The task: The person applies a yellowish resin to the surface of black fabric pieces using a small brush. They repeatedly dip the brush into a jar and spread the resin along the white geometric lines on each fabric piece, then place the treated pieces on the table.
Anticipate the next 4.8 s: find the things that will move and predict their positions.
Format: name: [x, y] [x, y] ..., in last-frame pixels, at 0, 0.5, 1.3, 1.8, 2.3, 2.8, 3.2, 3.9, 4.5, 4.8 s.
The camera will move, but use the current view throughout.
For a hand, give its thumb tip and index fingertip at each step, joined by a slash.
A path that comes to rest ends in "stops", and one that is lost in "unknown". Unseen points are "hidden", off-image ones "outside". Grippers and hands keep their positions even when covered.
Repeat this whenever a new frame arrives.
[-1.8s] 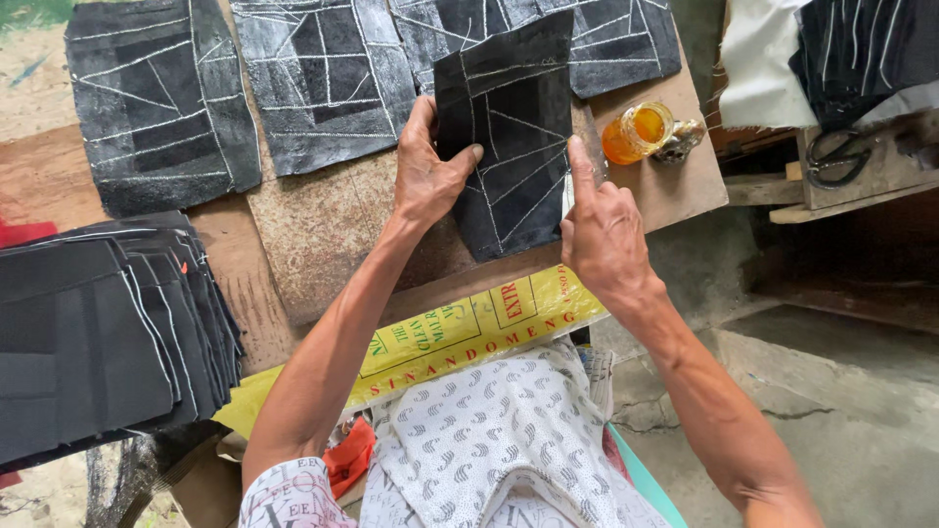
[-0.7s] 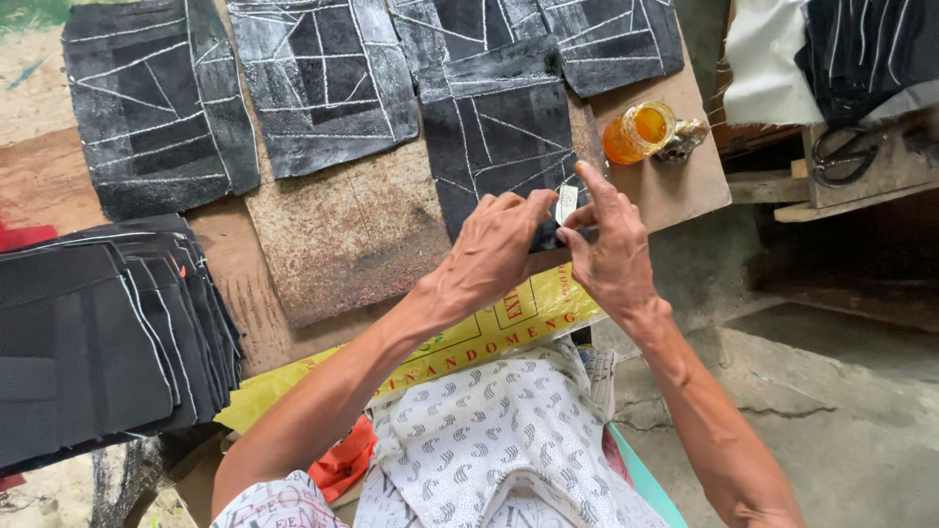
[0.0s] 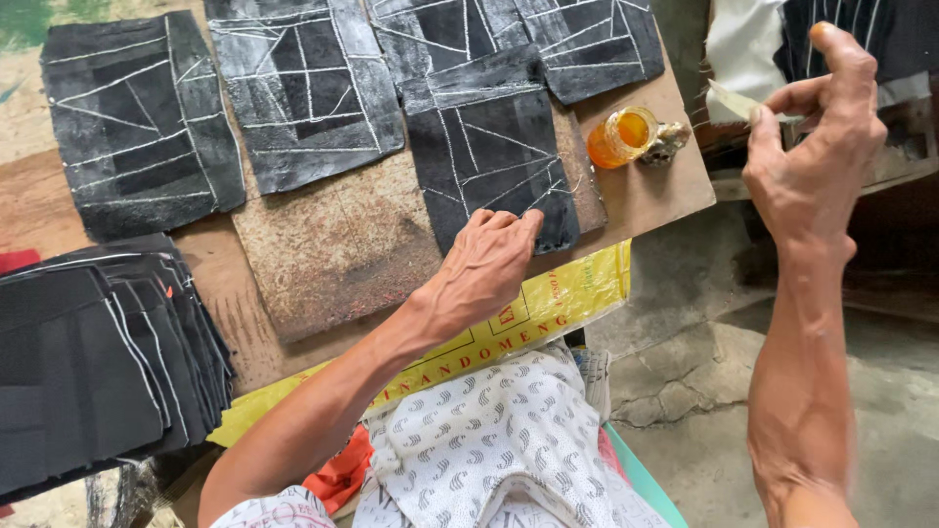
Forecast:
black patchwork fabric piece with white stitching: [489, 151] [492, 147] [492, 155] [468, 177] [479, 166] [480, 167] [480, 163] [477, 140] stops
small white paper label: [732, 104] [692, 165] [684, 173] stops
left hand: [515, 251]/[530, 235] [498, 218]/[518, 184] [463, 159]/[410, 114] [434, 165]/[436, 99] [436, 137]/[443, 75] [429, 136]/[441, 75] [430, 137]/[441, 78] [428, 147]/[424, 92] [453, 168]/[429, 137] [448, 167]/[424, 140]
right hand: [774, 121]/[812, 59] [680, 185]/[763, 123] [706, 163]/[682, 137] [689, 143]/[655, 155] [525, 330]/[504, 240] [497, 307]/[470, 243] [506, 321]/[462, 268] [685, 161]/[645, 128] [684, 172]/[649, 139] [695, 179]/[663, 177]

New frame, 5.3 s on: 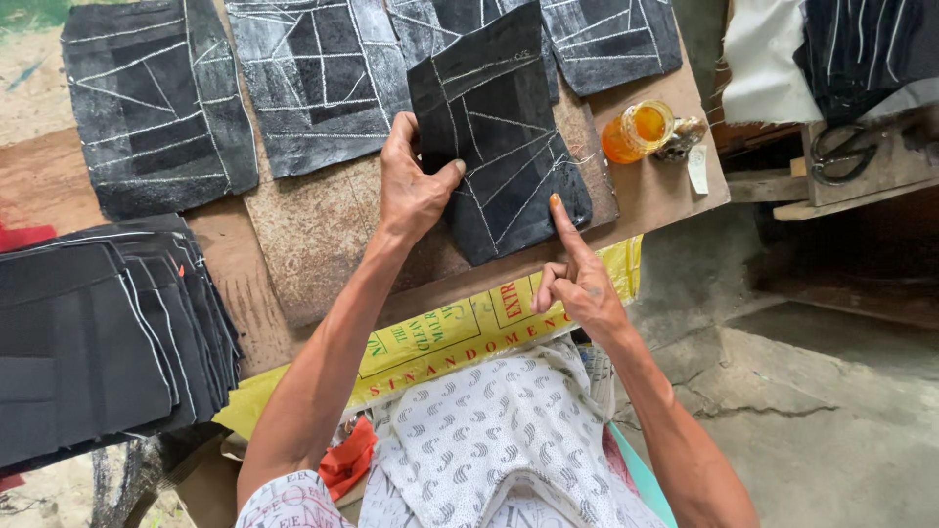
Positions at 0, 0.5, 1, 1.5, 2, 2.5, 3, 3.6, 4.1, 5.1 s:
black patchwork fabric piece with white stitching: [496, 136] [497, 136] [499, 138] [496, 141] [497, 141] [498, 142] [499, 138] [498, 138] [495, 143] [506, 157]
left hand: [460, 162]/[439, 133] [461, 161]/[441, 134] [460, 163]/[440, 136] [460, 164]/[439, 136] [462, 162]/[441, 135] [462, 163]/[441, 136] [464, 165]/[444, 137] [462, 164]/[443, 136] [457, 62]/[438, 22] [480, 92]/[491, 76]
right hand: [552, 288]/[555, 197] [541, 298]/[529, 228] [563, 281]/[555, 216] [548, 310]/[508, 244] [662, 158]/[661, 143] [614, 241]/[599, 182] [510, 314]/[476, 237] [581, 301]/[578, 223] [526, 321]/[486, 248] [554, 271]/[508, 259]

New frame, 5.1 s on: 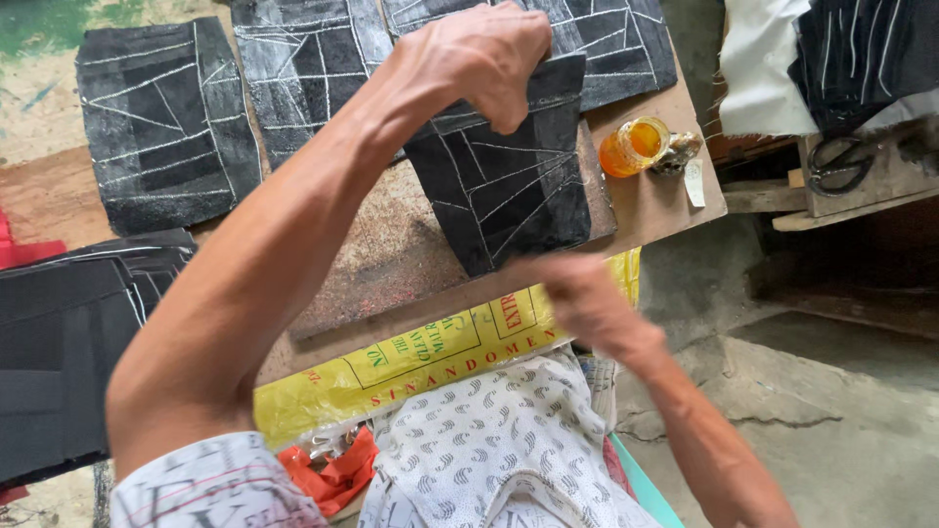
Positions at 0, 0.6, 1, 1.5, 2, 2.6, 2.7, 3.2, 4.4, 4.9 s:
black patchwork fabric piece with white stitching: [502, 164] [461, 152] [497, 182] stops
left hand: [476, 100]/[486, 85] [378, 149]/[380, 98] [446, 196]/[436, 170] stops
right hand: [551, 277]/[504, 265] [669, 166]/[638, 146] [707, 170]/[669, 144] [588, 291]/[588, 213] [576, 295]/[573, 212] [546, 299]/[532, 229] [586, 277]/[588, 199] [499, 327]/[442, 270] [558, 306]/[565, 224] [545, 290]/[537, 214]

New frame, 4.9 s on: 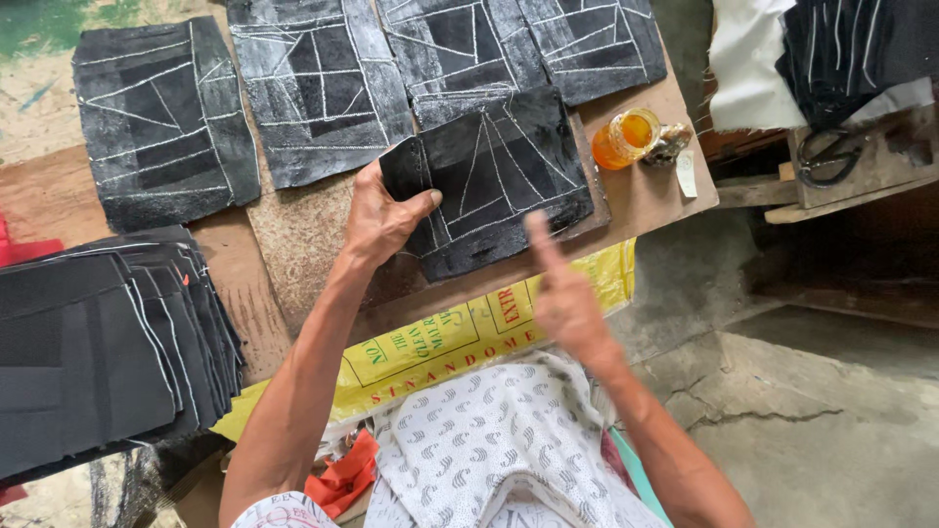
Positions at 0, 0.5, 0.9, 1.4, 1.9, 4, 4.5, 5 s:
black patchwork fabric piece with white stitching: [489, 183] [495, 184] [491, 189] [494, 187] [491, 189] outside outside outside
left hand: [442, 195]/[434, 166] [443, 197]/[441, 172] [442, 199]/[438, 168] [444, 204]/[441, 173] [442, 201]/[438, 168] outside outside outside
right hand: [543, 289]/[533, 215] [498, 317]/[470, 247] [481, 323]/[439, 257] [484, 326]/[440, 267] [597, 281]/[582, 212] [521, 231]/[512, 179] [517, 228]/[503, 180] [526, 228]/[507, 180]

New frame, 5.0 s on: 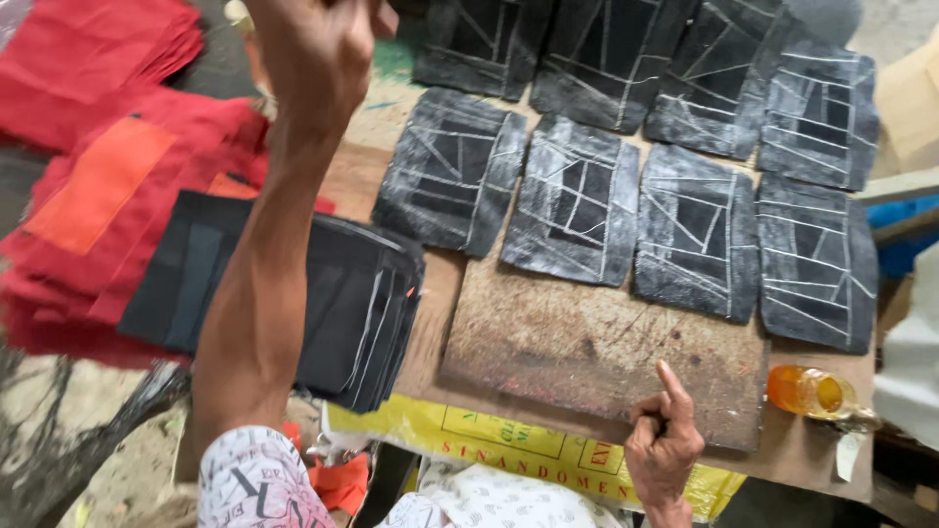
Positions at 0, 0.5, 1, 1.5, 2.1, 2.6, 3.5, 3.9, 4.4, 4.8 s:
black patchwork fabric piece with a blue-gray patch: [227, 276] [270, 310] [368, 362] [569, 417] [650, 374] [685, 361] [698, 357] stops
left hand: outside [186, 331]/[95, 328] [285, 472]/[262, 487] [513, 465]/[489, 416] [628, 396]/[660, 364] [653, 393]/[703, 343] [665, 392]/[726, 328] [665, 391]/[725, 329] [664, 386]/[725, 325] [659, 382]/[719, 327]
right hand: [655, 413]/[667, 366] [626, 404]/[640, 357] [609, 404]/[650, 324] [639, 442]/[721, 381] [835, 461]/[908, 442] [814, 464]/[802, 415] [734, 523]/[764, 474] [688, 516]/[738, 453] [625, 507]/[652, 435] [699, 517]/[744, 457]

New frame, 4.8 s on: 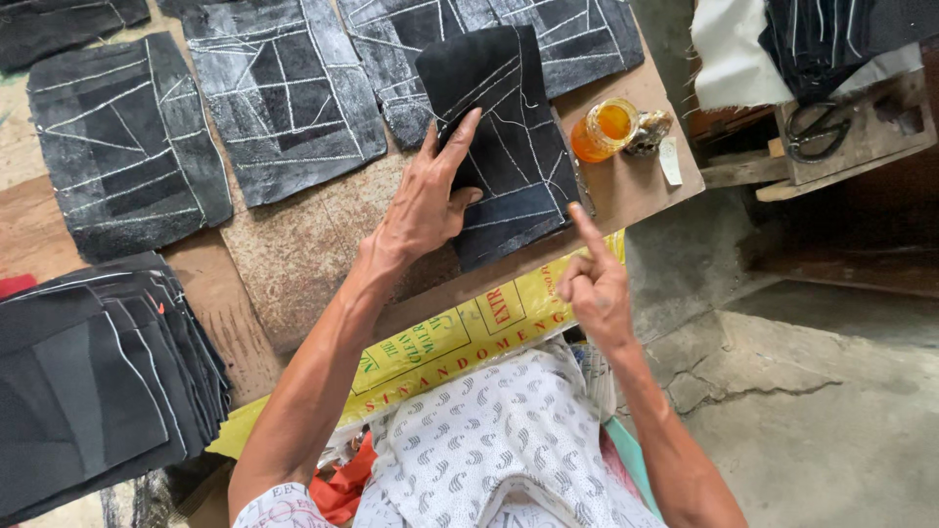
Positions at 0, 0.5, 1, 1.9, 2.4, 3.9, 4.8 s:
right hand: [578, 283]/[579, 208] [545, 291]/[531, 219] [508, 310]/[464, 255] [673, 157]/[632, 137] [577, 282]/[576, 199] [587, 258]/[559, 215] [524, 309]/[483, 255]

